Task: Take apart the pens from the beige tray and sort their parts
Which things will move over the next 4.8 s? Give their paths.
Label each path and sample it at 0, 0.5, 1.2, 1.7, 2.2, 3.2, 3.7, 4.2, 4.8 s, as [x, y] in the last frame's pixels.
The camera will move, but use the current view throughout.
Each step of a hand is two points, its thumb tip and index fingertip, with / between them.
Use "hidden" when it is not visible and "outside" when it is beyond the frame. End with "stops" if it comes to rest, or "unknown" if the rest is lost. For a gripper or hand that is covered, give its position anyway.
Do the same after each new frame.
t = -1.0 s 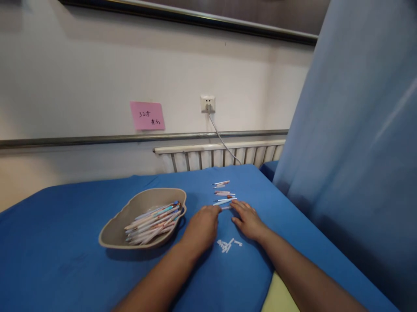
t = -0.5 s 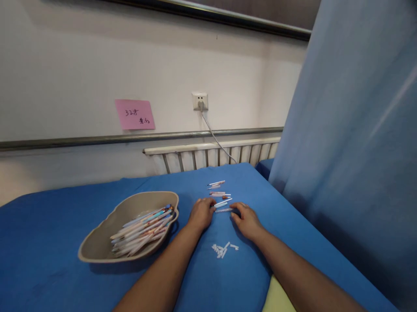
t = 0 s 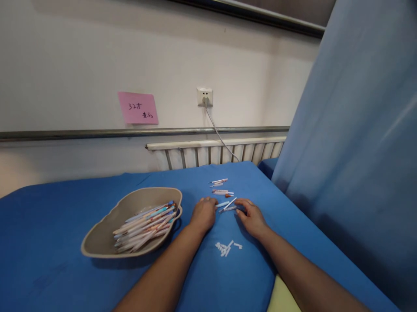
light blue pen grip section: [221, 205] [221, 199] [221, 205] [229, 209] [228, 201] [235, 206] [229, 204] [220, 197] [224, 203]
white ink refill: [230, 204] [230, 204] [231, 204] [244, 205] [253, 197] [244, 201] [235, 199] [224, 190] [230, 199]
clear pen barrel: [229, 209] [229, 209] [229, 209] [229, 209] [229, 209] hidden hidden [228, 219] [244, 198]
left hand: [216, 207]/[218, 207] [219, 204]/[220, 201] [218, 208]/[217, 207] [231, 212]/[229, 213] [223, 200]/[224, 208] [233, 208]/[232, 214] [230, 209]/[232, 208] [222, 203]/[223, 201] [225, 208]/[226, 205]
right hand: [238, 211]/[233, 204] [238, 212]/[234, 207] [239, 207]/[236, 206] [241, 200]/[240, 206] [255, 193]/[255, 196] [250, 195]/[239, 200] [248, 196]/[235, 199] [234, 220]/[228, 214] [247, 195]/[247, 203]

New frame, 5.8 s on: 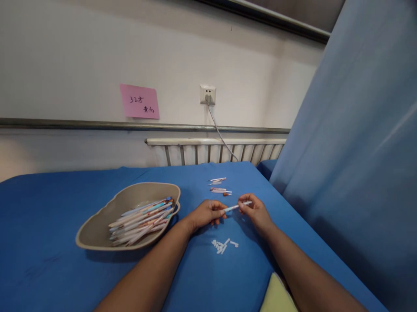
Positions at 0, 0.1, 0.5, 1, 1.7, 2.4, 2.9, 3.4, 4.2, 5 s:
white ink refill: [235, 207] [234, 207] [235, 207] [233, 210] [233, 210] [232, 211] [221, 218] [221, 216] [213, 207] [210, 204]
clear pen barrel: [245, 204] [245, 202] [245, 203] [244, 204] [244, 205] [241, 208] [229, 212] [228, 209] [228, 216] [235, 234]
white ink refill with dark tip: [218, 179] [218, 179] [218, 179] [218, 179] [218, 179] [218, 179] [218, 179] [218, 179] [218, 179] [212, 191]
left hand: [228, 214]/[230, 213] [229, 214]/[230, 214] [229, 213]/[230, 212] [227, 216]/[233, 214] [228, 215]/[233, 212] [232, 213]/[230, 219] [218, 222]/[218, 228] [217, 220]/[219, 224] [211, 210]/[213, 217] [208, 207]/[211, 212]
right hand: [238, 204]/[241, 201] [239, 203]/[242, 200] [238, 205]/[241, 202] [239, 207]/[241, 203] [238, 208]/[241, 203] [235, 207]/[236, 210] [229, 210]/[228, 211] [231, 206]/[231, 212] [234, 211]/[233, 209] [211, 193]/[215, 193]

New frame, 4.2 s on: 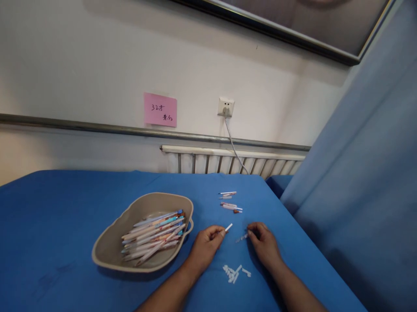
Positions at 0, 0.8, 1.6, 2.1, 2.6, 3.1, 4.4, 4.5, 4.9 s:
white ink refill: [229, 227] [225, 223] [223, 218] [223, 217] [223, 216] [223, 215] [225, 215] [225, 215] [228, 224]
clear pen barrel: [242, 237] [250, 260] [250, 260] [250, 260] [250, 260] [250, 260] [254, 258] [253, 257] [256, 224]
whitish pen barrel: [227, 197] hidden [229, 228] [237, 222] stops
white ink refill with dark tip: [228, 192] [224, 205] [228, 221] [236, 215] stops
pale pen part with refill: [233, 209] hidden [229, 231] [233, 227] stops
left hand: [228, 231]/[227, 237] [224, 227]/[225, 231] [222, 224]/[223, 226] [223, 223]/[222, 224] [223, 221]/[222, 223] [223, 221]/[222, 223] [224, 221]/[223, 222] [225, 221]/[223, 222] [222, 227]/[228, 227]
right hand: [249, 231]/[247, 229] [223, 207]/[227, 207] [235, 221]/[232, 220] [247, 228]/[243, 224] [242, 231]/[235, 224] [245, 232]/[242, 233] [257, 261]/[256, 250] [258, 265]/[258, 258] [259, 225]/[258, 227]

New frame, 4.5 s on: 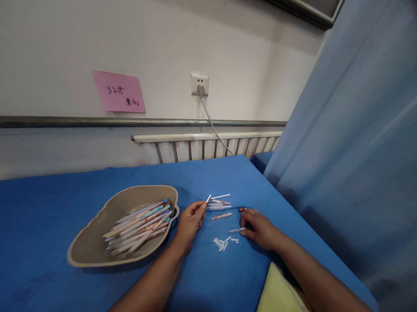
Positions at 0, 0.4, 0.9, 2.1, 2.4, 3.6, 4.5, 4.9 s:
light blue pen grip section: hidden [202, 219] hidden [221, 221] [220, 221] hidden hidden hidden
white ink refill: [208, 198] [212, 206] [219, 209] [227, 217] [228, 216] [226, 217] [212, 202] [216, 206]
clear pen barrel: [238, 230] [237, 202] [235, 211] [236, 210] [237, 210] [236, 211] hidden hidden
pink patterned pen barrel: [222, 216] [222, 216] [222, 216] hidden hidden hidden [221, 219] [230, 207]
left hand: [208, 204]/[208, 206] [206, 210]/[213, 209] [215, 214]/[216, 214] [222, 224]/[224, 220] [221, 223]/[224, 220] [224, 224]/[227, 222] [211, 208]/[212, 207] [215, 213]/[217, 211]
right hand: [243, 235]/[243, 230] [239, 202]/[240, 204] [244, 200]/[241, 207] [237, 210]/[234, 211] [236, 211]/[234, 212] [237, 209]/[235, 211] [226, 222]/[223, 220] [237, 205]/[234, 207]

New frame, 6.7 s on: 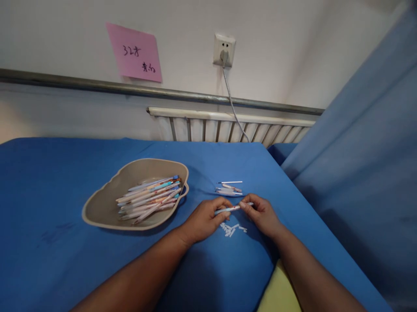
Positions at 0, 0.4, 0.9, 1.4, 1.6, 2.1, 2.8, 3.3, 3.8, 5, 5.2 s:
light blue pen grip section: [222, 211] [223, 211] [222, 212] hidden hidden hidden [225, 210] [225, 214] [232, 213] [227, 218] [228, 215]
white ink refill: hidden hidden [232, 209] [225, 194] [215, 182] [216, 183] [237, 206] [234, 210] hidden hidden hidden
pink patterned pen barrel: [240, 206] [242, 207] [244, 207] [250, 195] [240, 206] [235, 202] stops
whitish pen barrel: [232, 187] [232, 187] [232, 187] [232, 187] [232, 187] [228, 185] [256, 195] [251, 203] [251, 204] [255, 198] [256, 197]
left hand: [229, 215]/[234, 211] [231, 213]/[235, 210] [229, 214]/[232, 216] [224, 198]/[222, 201] [217, 187]/[215, 191] [217, 187]/[214, 191] [235, 212]/[234, 217] [236, 217]/[237, 209] [239, 217]/[238, 206] [234, 204]/[238, 225] [234, 208]/[235, 223]
right hand: [240, 204]/[241, 210] [240, 202]/[245, 212] [237, 206]/[241, 213] [251, 191]/[252, 200] [243, 197]/[243, 201] [234, 187]/[232, 187] [249, 195]/[248, 199] [240, 208]/[243, 209] [242, 210]/[243, 207] [250, 200]/[247, 203] [250, 199]/[247, 201]

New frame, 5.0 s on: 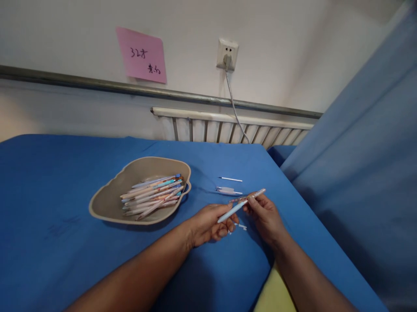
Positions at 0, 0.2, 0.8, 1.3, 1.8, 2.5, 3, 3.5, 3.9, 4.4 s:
light blue pen grip section: [227, 215] [229, 212] [238, 206] [238, 205] [231, 207] [238, 207] [238, 207] [230, 212] [237, 215] [236, 218]
whitish pen barrel: [255, 196] [256, 195] [259, 194] [259, 193] [258, 194] [256, 193] [256, 195] [254, 199] [252, 206] [250, 209]
left hand: [235, 201]/[238, 222] [234, 205]/[235, 220] [237, 206]/[232, 214] [237, 207]/[231, 212] [238, 209]/[232, 213] [237, 207]/[235, 217] [239, 209]/[232, 216] [240, 214]/[234, 214] [238, 214]/[235, 223] [240, 223]/[233, 222]
right hand: [250, 197]/[246, 201] [250, 197]/[247, 199] [252, 196]/[246, 198] [252, 196]/[247, 198] [252, 197]/[247, 198] [248, 197]/[244, 200] [247, 199]/[242, 202] [248, 201]/[242, 204] [245, 208]/[241, 209] [243, 210]/[240, 210]

